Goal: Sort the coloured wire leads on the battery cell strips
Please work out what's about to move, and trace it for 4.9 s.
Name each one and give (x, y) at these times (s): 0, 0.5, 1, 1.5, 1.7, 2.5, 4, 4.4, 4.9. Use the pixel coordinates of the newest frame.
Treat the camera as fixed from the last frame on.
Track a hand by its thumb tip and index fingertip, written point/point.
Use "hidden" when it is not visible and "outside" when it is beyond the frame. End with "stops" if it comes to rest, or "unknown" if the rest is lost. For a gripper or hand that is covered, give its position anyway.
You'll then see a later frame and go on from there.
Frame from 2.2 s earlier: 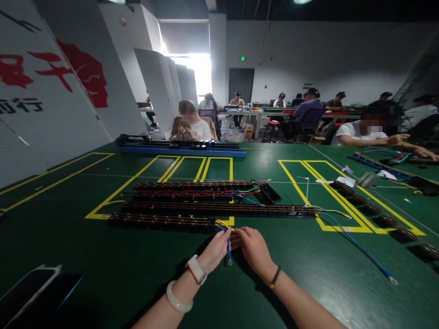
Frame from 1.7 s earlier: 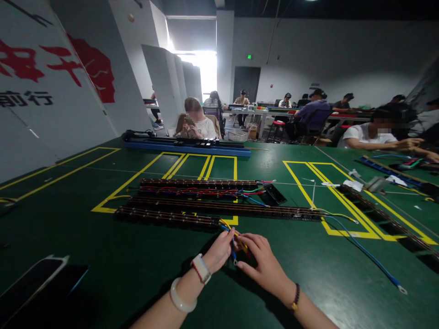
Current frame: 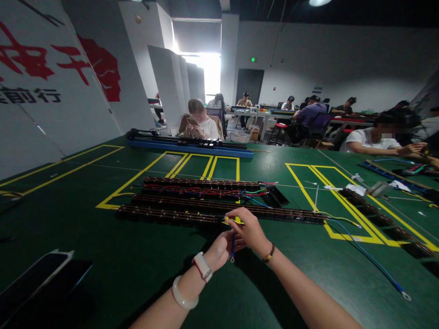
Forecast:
right hand: (228, 222)/(225, 217) (202, 220)/(198, 220) (240, 216)/(235, 209) (249, 224)/(247, 224) (249, 225)/(247, 225) (249, 226)/(247, 226) (243, 234)/(242, 233) (247, 232)/(242, 232) (244, 241)/(236, 234)

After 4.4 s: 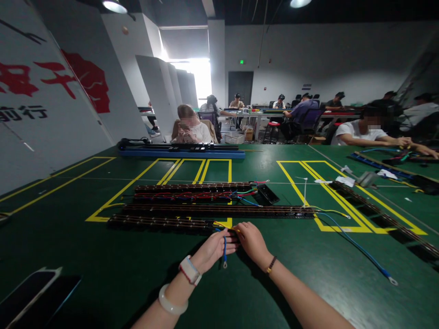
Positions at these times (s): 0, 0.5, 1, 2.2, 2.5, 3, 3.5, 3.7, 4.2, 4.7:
left hand: (230, 230)/(234, 235) (233, 228)/(235, 230) (232, 229)/(234, 232) (226, 227)/(235, 227) (227, 228)/(235, 227) (225, 228)/(234, 228) (224, 226)/(231, 225) (220, 225)/(231, 224) (224, 228)/(232, 228) (230, 235)/(231, 236)
right hand: (239, 232)/(234, 233) (236, 241)/(227, 236) (238, 244)/(234, 240) (240, 241)/(232, 237) (240, 242)/(232, 238) (236, 243)/(230, 241) (192, 221)/(188, 218) (194, 221)/(188, 220) (218, 216)/(213, 210) (237, 224)/(236, 226)

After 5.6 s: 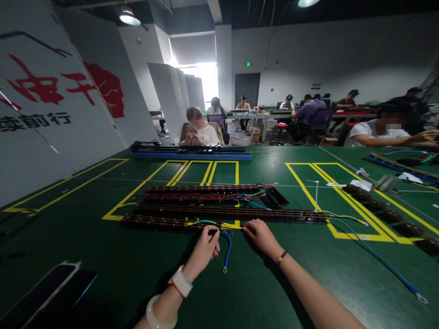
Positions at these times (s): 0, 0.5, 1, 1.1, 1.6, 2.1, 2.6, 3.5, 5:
left hand: (220, 232)/(219, 232) (229, 228)/(229, 228) (228, 241)/(227, 244) (230, 244)/(229, 249) (238, 235)/(240, 243) (236, 232)/(239, 237) (238, 233)/(238, 237) (236, 233)/(242, 236) (236, 232)/(242, 231)
right hand: (244, 229)/(243, 230) (244, 229)/(243, 229) (237, 242)/(241, 231) (237, 247)/(241, 233) (243, 235)/(241, 238) (239, 246)/(233, 240) (241, 247)/(241, 243) (253, 229)/(247, 228) (227, 216)/(227, 211)

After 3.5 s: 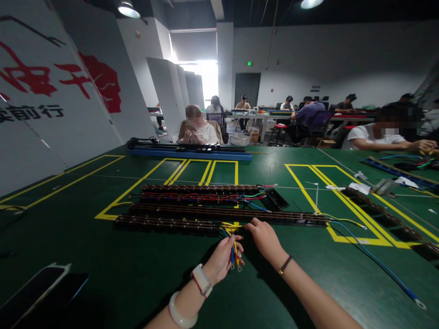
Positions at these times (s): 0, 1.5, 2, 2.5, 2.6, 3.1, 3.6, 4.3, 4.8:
left hand: (236, 235)/(241, 238) (235, 235)/(241, 233) (234, 232)/(241, 231) (236, 236)/(242, 234) (237, 236)/(244, 236) (240, 241)/(241, 247) (228, 249)/(223, 256) (213, 237)/(212, 243) (216, 242)/(218, 225)
right hand: (252, 231)/(246, 230) (227, 218)/(227, 213) (201, 225)/(194, 221) (238, 226)/(231, 219) (243, 230)/(237, 224) (246, 231)/(243, 231) stops

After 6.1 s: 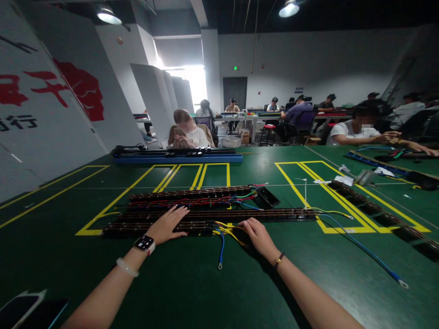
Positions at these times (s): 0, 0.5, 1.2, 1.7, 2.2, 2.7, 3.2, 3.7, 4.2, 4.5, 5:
black cell strip with blue and yellow leads: (163, 228) (170, 213) (171, 212) (175, 208) (177, 212) stops
black cell strip with red and yellow leads: (384, 218) (384, 218) (396, 222) (385, 217) (403, 199) (207, 253) (174, 274) (177, 266) (165, 268) stops
left hand: (186, 234)/(191, 211) (190, 218)/(194, 200) (193, 214)/(194, 198) (196, 211)/(196, 195) (194, 220)/(196, 203) outside (251, 328)/outside (255, 298)/(260, 311) (238, 266)/(252, 275) (238, 267)/(251, 276) (238, 266)/(245, 271)
right hand: (244, 223)/(239, 226) (250, 221)/(244, 221) (435, 255)/(438, 246) (412, 244)/(432, 250) outside (244, 250)/(249, 238) (226, 259)/(224, 247) (250, 270)/(249, 262) (239, 263)/(238, 263) stops

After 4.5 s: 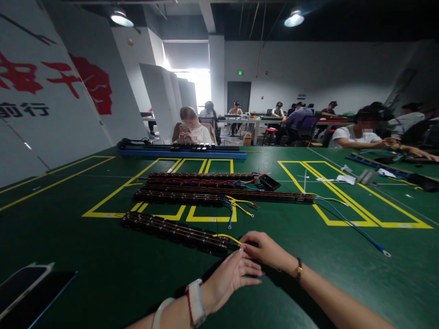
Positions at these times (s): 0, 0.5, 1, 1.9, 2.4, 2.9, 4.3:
black cell strip with red and yellow leads: (178, 232) (178, 235) (177, 239) (174, 243) (175, 243) (175, 240) (176, 235)
left hand: (244, 248)/(255, 259) (243, 248)/(249, 254) (245, 249)/(251, 248) (239, 245)/(243, 250) (240, 245)/(244, 252) (239, 242)/(252, 254) (244, 248)/(253, 256)
right hand: (243, 246)/(239, 248) (241, 246)/(241, 249) (244, 248)/(239, 249) (240, 260)/(237, 256) (245, 258)/(241, 253) (250, 240)/(247, 244) (247, 235)/(242, 237)

